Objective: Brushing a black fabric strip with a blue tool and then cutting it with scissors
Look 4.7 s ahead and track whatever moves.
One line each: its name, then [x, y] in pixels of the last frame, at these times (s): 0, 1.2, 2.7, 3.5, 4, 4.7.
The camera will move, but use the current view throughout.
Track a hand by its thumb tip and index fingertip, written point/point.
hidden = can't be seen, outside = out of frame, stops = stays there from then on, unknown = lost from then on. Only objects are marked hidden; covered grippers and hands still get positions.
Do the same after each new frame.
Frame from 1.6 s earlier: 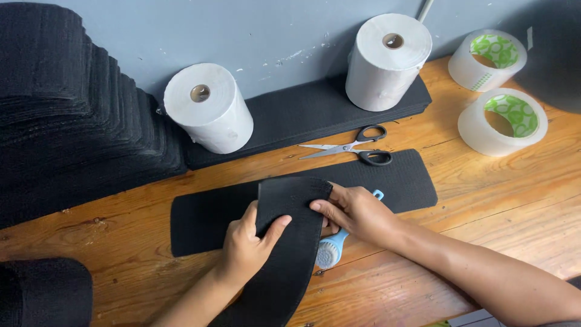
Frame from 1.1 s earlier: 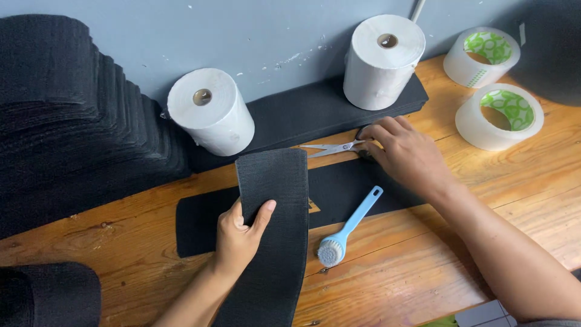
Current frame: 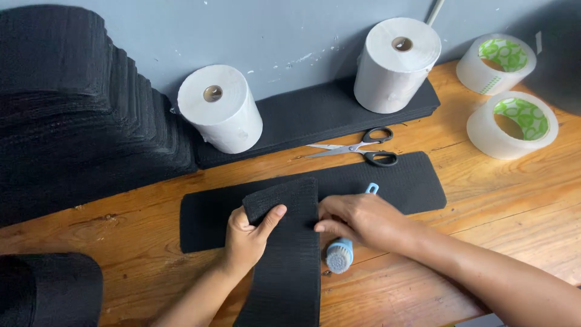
black-handled scissors: [353, 148] [359, 148] [330, 196] [322, 194] stops
left hand: [281, 209]/[281, 202] [273, 205]/[271, 196] [272, 201]/[265, 204] [273, 203]/[267, 199] [275, 206]/[268, 198] [275, 207]/[271, 196]
right hand: [319, 225]/[326, 219] [381, 155]/[378, 138] [329, 223]/[338, 210] [327, 224]/[339, 203] stops

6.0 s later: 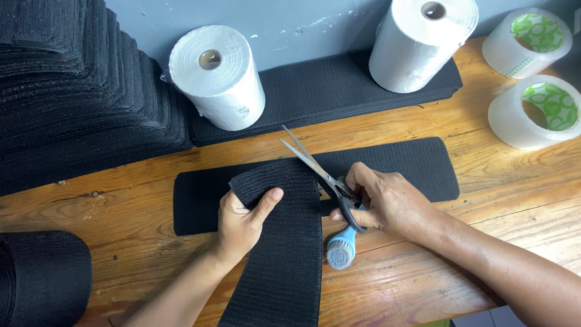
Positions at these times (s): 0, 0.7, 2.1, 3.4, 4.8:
black-handled scissors: [328, 179] [370, 127] [342, 176] stops
right hand: [334, 212]/[354, 192] [392, 147]/[396, 124] [355, 210]/[363, 174] [351, 206]/[361, 179] [363, 211]/[363, 177]

